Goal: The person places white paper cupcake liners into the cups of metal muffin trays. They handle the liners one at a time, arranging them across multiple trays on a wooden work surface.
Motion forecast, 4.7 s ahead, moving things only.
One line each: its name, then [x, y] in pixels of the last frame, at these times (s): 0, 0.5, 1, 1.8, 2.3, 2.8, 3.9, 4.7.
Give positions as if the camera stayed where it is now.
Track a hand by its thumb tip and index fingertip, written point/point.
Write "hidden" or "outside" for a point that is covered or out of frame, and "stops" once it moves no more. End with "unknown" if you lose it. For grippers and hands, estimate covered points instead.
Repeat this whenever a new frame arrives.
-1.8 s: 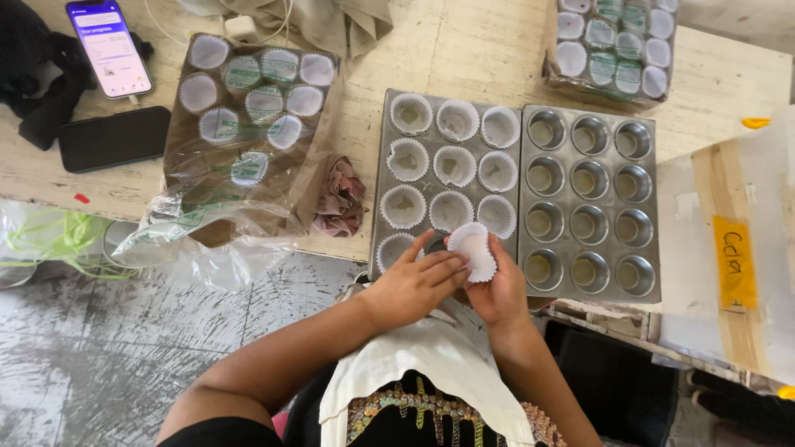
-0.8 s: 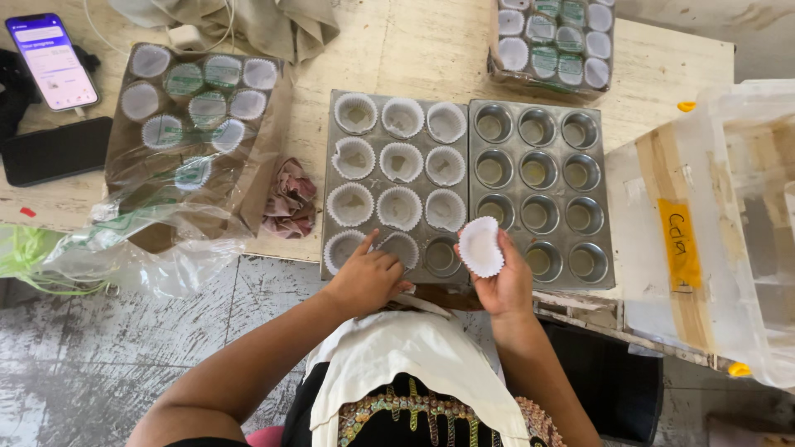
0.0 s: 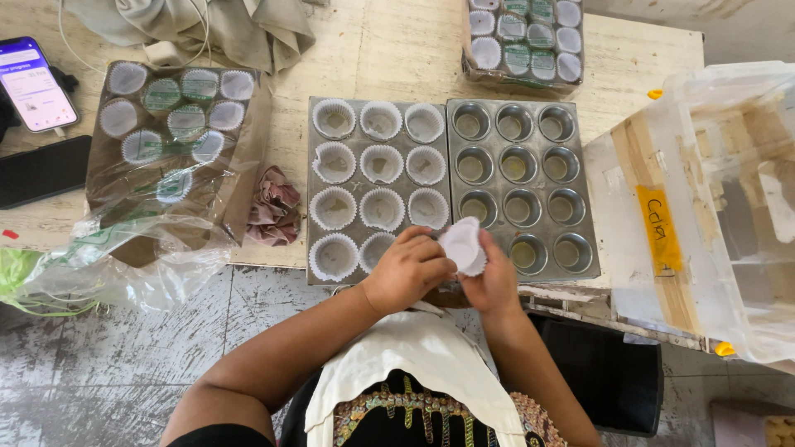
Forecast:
small stack of white paper liners: [463, 246] [499, 242] [480, 253] [481, 248] [488, 262] [503, 261] outside outside
clear plastic bin with yellow latches: [711, 211] [711, 211] [711, 211] [711, 211] [711, 211] [711, 211] outside outside
left hand: [448, 279]/[451, 269] [433, 289]/[423, 277] [304, 222]/[306, 208] [280, 193]/[279, 174] [308, 237]/[308, 232] [302, 234]/[307, 234] [715, 240]/[638, 190] outside
right hand: [486, 233]/[461, 227] [523, 230]/[505, 221] [498, 234]/[476, 227] [489, 226]/[471, 218] [495, 239]/[474, 231] [513, 238]/[486, 231] outside outside

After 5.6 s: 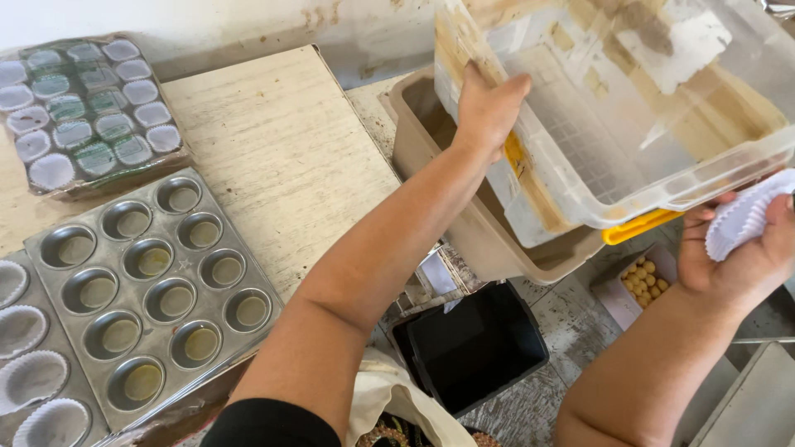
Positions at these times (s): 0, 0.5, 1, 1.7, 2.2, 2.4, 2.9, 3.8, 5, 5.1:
small stack of white paper liners: [749, 215] [657, 232] [238, 358] [219, 384] [177, 381] [172, 380] [159, 384] [433, 232] [401, 266] [398, 267]
metal muffin tray: [12, 360] [12, 360] [12, 360] [44, 364] [32, 366] [35, 366] [12, 376] [322, 196] [307, 198] [307, 198]
stack of metal muffin trays: [159, 281] [159, 281] [159, 281] [159, 281] [131, 251] [143, 255] stops
clear plastic bin with yellow latches: [615, 106] [512, 138] hidden hidden hidden hidden hidden [510, 130] stops
white paper liner: [6, 282] [6, 282] [6, 282] [6, 282] [6, 282] [6, 282] [6, 282] [6, 282] [327, 135] [330, 132]
left hand: [522, 82]/[495, 62] [488, 145]/[441, 117] outside outside outside outside outside [273, 251]/[266, 248] [344, 145]/[347, 141] [341, 147]/[343, 144]
right hand: [781, 206]/[764, 182] [679, 223]/[669, 197] [217, 346]/[206, 349] [202, 362]/[194, 396] [157, 390]/[167, 364] [149, 389]/[157, 376] [138, 384]/[139, 381] [417, 223]/[422, 229] [388, 263]/[389, 237] [385, 263]/[387, 239]

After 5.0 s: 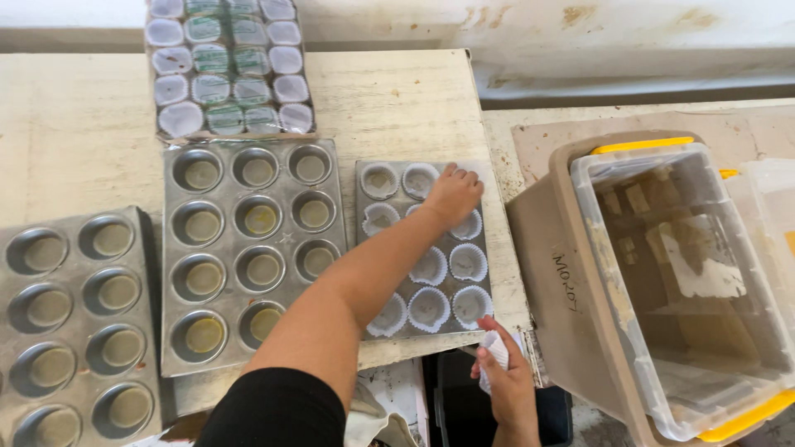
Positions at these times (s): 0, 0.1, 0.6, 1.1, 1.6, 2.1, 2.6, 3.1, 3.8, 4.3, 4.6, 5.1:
small stack of white paper liners: [492, 360] [489, 360] [492, 356] [372, 319] [150, 358] [140, 360] [110, 376] [55, 377] [145, 341] [154, 350] [156, 354] [160, 354]
white paper liner: [462, 181] [462, 175] [461, 179] [442, 189] stops
white paper liner: hidden hidden hidden hidden hidden [8, 316] [18, 250] outside stops
white paper liner: hidden hidden hidden hidden hidden hidden hidden hidden outside [10, 257] outside outside
white paper liner: hidden hidden hidden hidden hidden hidden hidden hidden hidden hidden [69, 210] [162, 223]
left hand: [471, 195]/[473, 190] [463, 191]/[464, 187] [471, 212]/[459, 193] [359, 352]/[371, 328] [138, 396]/[142, 389] [4, 342]/[12, 331] [60, 278]/[45, 266] [72, 420]/[88, 404] [29, 288]/[31, 272] [110, 263]/[98, 257] [72, 235]/[75, 234] [182, 255]/[172, 245]
right hand: [480, 351]/[487, 320] [478, 352]/[484, 321] [481, 349]/[486, 317] [406, 296]/[382, 282] [225, 314]/[196, 307] [185, 320]/[160, 320] [152, 334]/[141, 328] [130, 324]/[102, 335] [182, 300]/[157, 305] [190, 309]/[170, 310] [196, 310]/[173, 312] [200, 312]/[175, 313]

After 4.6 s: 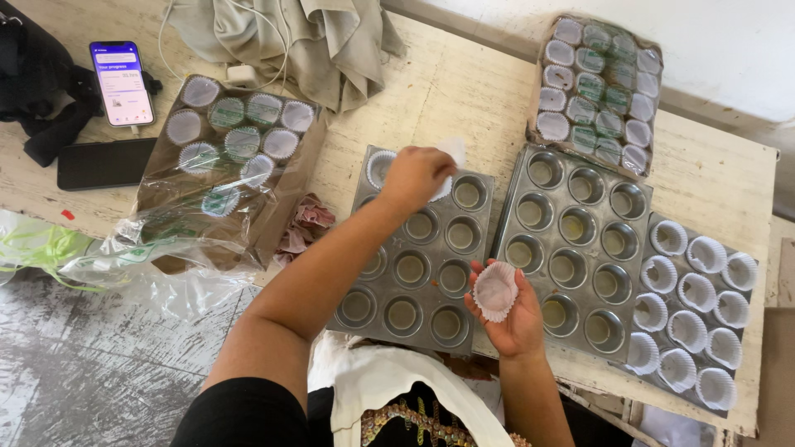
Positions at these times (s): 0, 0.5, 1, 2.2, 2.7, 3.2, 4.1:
small stack of white paper liners: [494, 292] [499, 293] [489, 291] [378, 199] [356, 204] stops
white paper liner: [437, 186] [437, 186] [430, 176] [413, 173] stops
white paper liner: [451, 153] [471, 185] [458, 184] stops
cardboard tube of paper liners: [221, 201] [221, 201] [221, 201] [221, 201] [221, 201] [231, 188] [209, 291]
left hand: [454, 174]/[450, 173] [484, 217]/[472, 204] [459, 210]/[430, 192] [394, 234]/[381, 217] [182, 261]/[181, 251] [260, 195]/[253, 184] [194, 296]/[219, 281]
right hand: [521, 272]/[493, 263] [525, 275]/[496, 264] [517, 271]/[486, 263] [465, 251]/[443, 245] [323, 255]/[315, 242] [260, 266]/[247, 220] [256, 256]/[253, 206]

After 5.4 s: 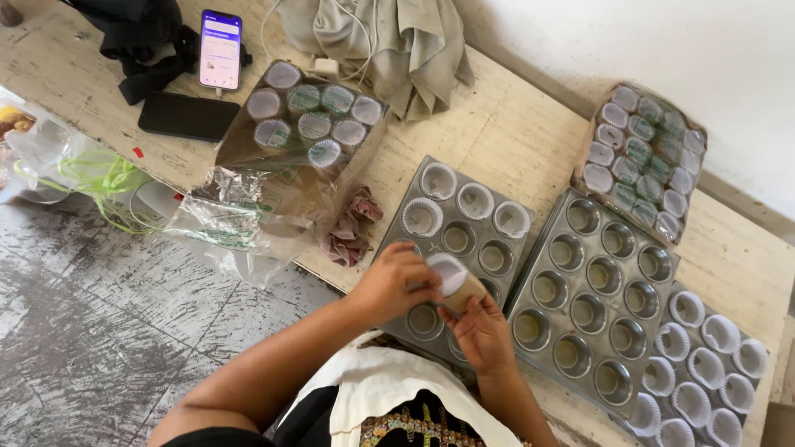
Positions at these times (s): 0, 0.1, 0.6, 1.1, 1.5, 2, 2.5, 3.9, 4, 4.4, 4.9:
cardboard tube of paper liners: [457, 284] [480, 287] [525, 304] [516, 301] [515, 305] [514, 311] [499, 321] [548, 320] [549, 321] [536, 320] [506, 313]
white paper liner: [445, 272] [454, 247] [457, 237] [461, 233] [454, 228] [460, 231] stops
left hand: [432, 292]/[432, 285] [447, 272]/[448, 265] [465, 262]/[460, 254] [489, 276]/[480, 248] [479, 267]/[462, 231] [481, 268]/[454, 246] [465, 326]/[498, 318] [493, 266]/[493, 264] [485, 270]/[486, 265] [519, 288]/[518, 264] [487, 321]/[504, 312]
right hand: [478, 298]/[468, 284] [504, 303]/[495, 287] [548, 324]/[541, 307] [542, 317]/[533, 301] [541, 319]/[531, 304] [538, 329]/[530, 312] [519, 338]/[512, 320] [577, 338]/[564, 319] [576, 340]/[566, 321] [564, 338]/[556, 322] [529, 323]/[514, 309]

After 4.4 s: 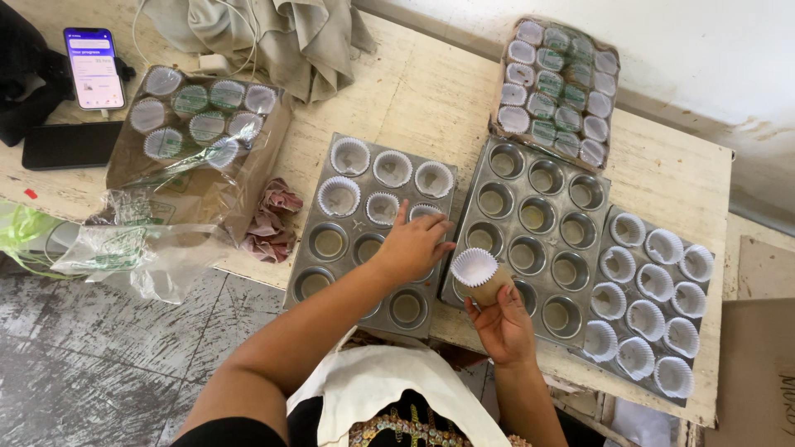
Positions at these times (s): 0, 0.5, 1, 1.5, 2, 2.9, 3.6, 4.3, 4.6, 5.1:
cardboard tube of paper liners: [481, 276] [441, 275] [444, 285] [430, 294] [420, 299] [420, 294] [453, 291] [441, 288] [437, 288] [481, 283]
white paper liner: hidden hidden hidden hidden hidden [398, 287] [374, 250] [367, 250] stops
white paper liner: hidden hidden hidden hidden hidden hidden hidden hidden [423, 284] [417, 257]
left hand: [453, 247]/[449, 224] [416, 287]/[429, 274] [332, 261]/[331, 255] [354, 277]/[336, 253] [390, 313]/[413, 297] [394, 309]/[400, 305] [376, 271]/[379, 266] [414, 310]/[416, 278] [408, 309]/[425, 300] [409, 281]/[413, 274]
right hand: [508, 287]/[500, 273] [470, 280]/[455, 269] [471, 292]/[460, 279] [457, 302]/[448, 288] [450, 308]/[441, 294] [451, 300]/[436, 288] [483, 297]/[470, 284] [471, 294]/[457, 282] [469, 294]/[455, 282] [513, 294]/[502, 282]

